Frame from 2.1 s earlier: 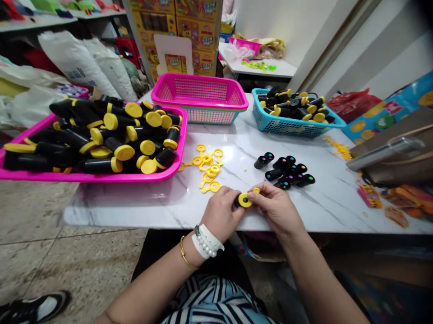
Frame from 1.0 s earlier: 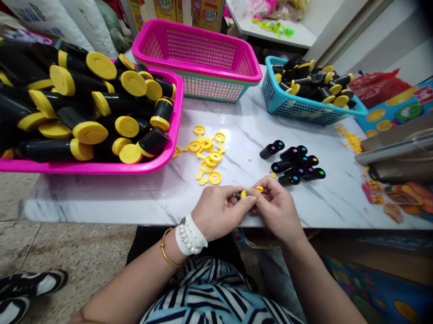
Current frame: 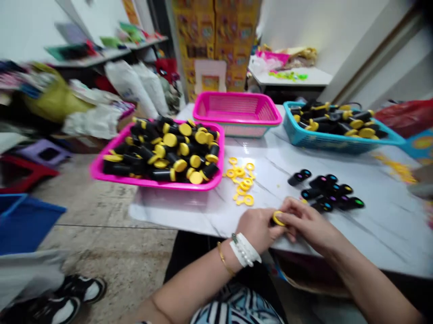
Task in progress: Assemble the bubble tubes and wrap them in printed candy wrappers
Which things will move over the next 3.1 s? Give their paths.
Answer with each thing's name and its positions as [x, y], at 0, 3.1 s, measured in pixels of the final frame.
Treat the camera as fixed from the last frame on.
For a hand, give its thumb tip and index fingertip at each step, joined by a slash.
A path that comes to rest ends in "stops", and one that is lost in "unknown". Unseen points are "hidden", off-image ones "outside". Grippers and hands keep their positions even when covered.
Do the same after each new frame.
yellow ring cap with tab: [279, 218] [330, 223]
left hand: [284, 228]/[282, 228] [201, 189]/[188, 164]
right hand: [272, 214]/[278, 216] [325, 216]/[322, 215]

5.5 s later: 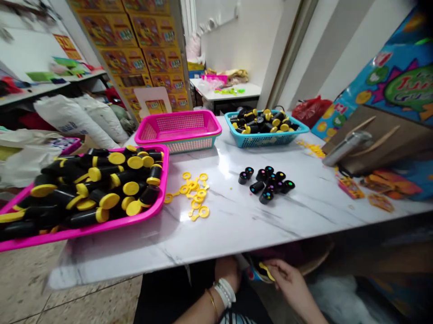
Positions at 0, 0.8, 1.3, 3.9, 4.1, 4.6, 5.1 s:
black tube with blue-dotted top: hidden hidden hidden hidden hidden [313, 259] [269, 240]
yellow ring cap with tab: [267, 270] [291, 273] [287, 272] hidden [320, 264] [337, 270] [293, 251]
left hand: [238, 268]/[239, 264] [269, 252]/[270, 249] [259, 212]/[261, 204] [252, 194]/[253, 193] [254, 196]/[253, 198] [257, 196]/[251, 194] [270, 217]/[268, 218]
right hand: [268, 267]/[264, 268] [289, 266]/[285, 265] [279, 256]/[285, 267] unknown

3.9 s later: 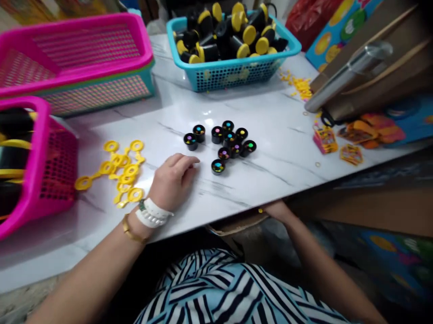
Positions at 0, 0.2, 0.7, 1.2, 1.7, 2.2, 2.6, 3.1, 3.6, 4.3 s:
black tube with blue-dotted top: hidden hidden [263, 217] [204, 230] [183, 224] [166, 205] [157, 207] [158, 207] stops
yellow ring cap with tab: hidden [267, 218] [276, 227] [226, 234] [209, 227] [198, 231] [200, 221] [247, 159] [236, 103] hidden
left hand: [193, 167]/[198, 164] [196, 170]/[198, 170] [201, 168]/[197, 165] [193, 210]/[192, 211] [179, 230]/[178, 212] [169, 212]/[167, 201] [159, 213]/[159, 193] [161, 213]/[162, 198] [107, 161]/[118, 146] [141, 107]/[134, 106]

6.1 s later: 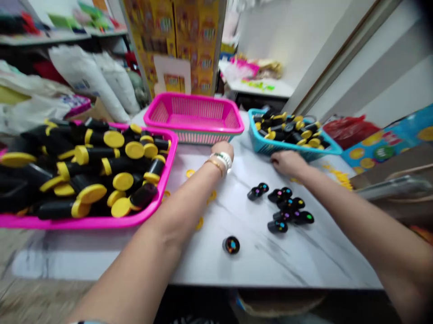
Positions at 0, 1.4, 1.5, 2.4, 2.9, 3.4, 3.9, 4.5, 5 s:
black tube with blue-dotted top: [231, 245] [231, 245] [231, 245] [229, 239] [210, 246] [210, 257] [216, 251] [210, 252] [214, 255]
yellow ring cap with tab: hidden [311, 186] [311, 186] [311, 186] [275, 213] [213, 259] [222, 250] [218, 246] [222, 251]
right hand: [272, 161]/[272, 161] [290, 286]/[283, 285] [284, 278]/[276, 274] [338, 210]/[328, 205] unknown

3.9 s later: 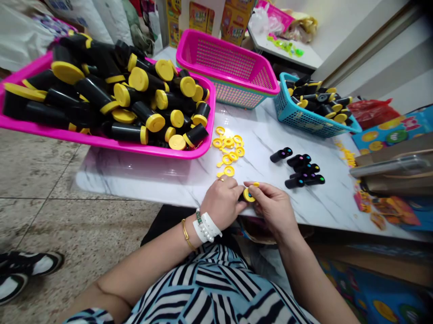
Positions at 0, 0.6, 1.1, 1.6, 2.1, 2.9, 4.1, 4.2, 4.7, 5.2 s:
black tube with blue-dotted top: [243, 195] [241, 194] [243, 197] [246, 196] [246, 126] [209, 82] stops
yellow ring cap with tab: [249, 194] [247, 191] [249, 195] [250, 195] [258, 129] [206, 89] stops
black tube with purple-dotted top: [277, 157] [277, 157] [277, 157] [277, 157] hidden hidden [257, 171] [252, 175] [262, 171] [264, 171]
yellow ring cap with tab: hidden hidden hidden hidden hidden [237, 147] [278, 186] [276, 187] [298, 214] [289, 241]
left hand: [246, 202]/[243, 196] [252, 199]/[246, 201] [255, 204]/[250, 192] [248, 206]/[245, 202] [250, 220]/[241, 185] [244, 210]/[244, 196] [258, 179]/[259, 170] [253, 181]/[255, 172] [260, 177]/[264, 160] [261, 185]/[263, 164]
right hand: [248, 187]/[244, 185] [251, 190]/[251, 191] [258, 186]/[249, 182] [245, 195]/[247, 192] [237, 130]/[244, 118] [237, 140]/[234, 140] [281, 192]/[276, 178] [280, 188]/[277, 176] [301, 212]/[296, 208] [288, 243]/[289, 246]

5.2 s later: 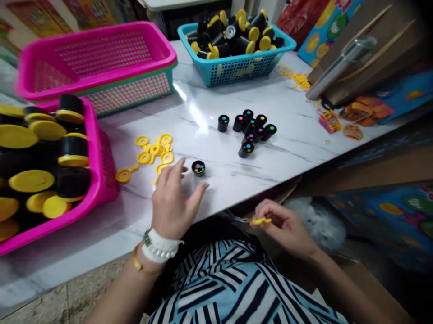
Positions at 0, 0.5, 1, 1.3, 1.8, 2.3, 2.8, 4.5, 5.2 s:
black tube with purple-dotted top: [198, 168] [207, 194] [201, 197] [205, 200] [207, 199] [203, 201] [206, 201] hidden hidden
yellow ring cap with tab: [261, 221] [218, 195] [204, 195] [209, 195] [211, 196] [208, 194] [209, 198] hidden hidden
yellow ring cap with tab: [162, 169] [162, 169] [162, 169] [162, 169] [162, 169] [162, 169] [162, 169] [162, 169] [214, 214]
left hand: [203, 183]/[191, 162] [210, 199]/[209, 189] [215, 202]/[213, 194] [212, 203]/[214, 203] [215, 205]/[213, 201] [215, 203]/[212, 202] [216, 206]/[213, 200] outside [206, 189]/[205, 175]
right hand: [260, 224]/[262, 227] [215, 196]/[218, 195] [199, 188]/[213, 186] [204, 187]/[216, 185] [205, 188]/[215, 186] [204, 190]/[214, 188] [201, 191]/[210, 191] unknown

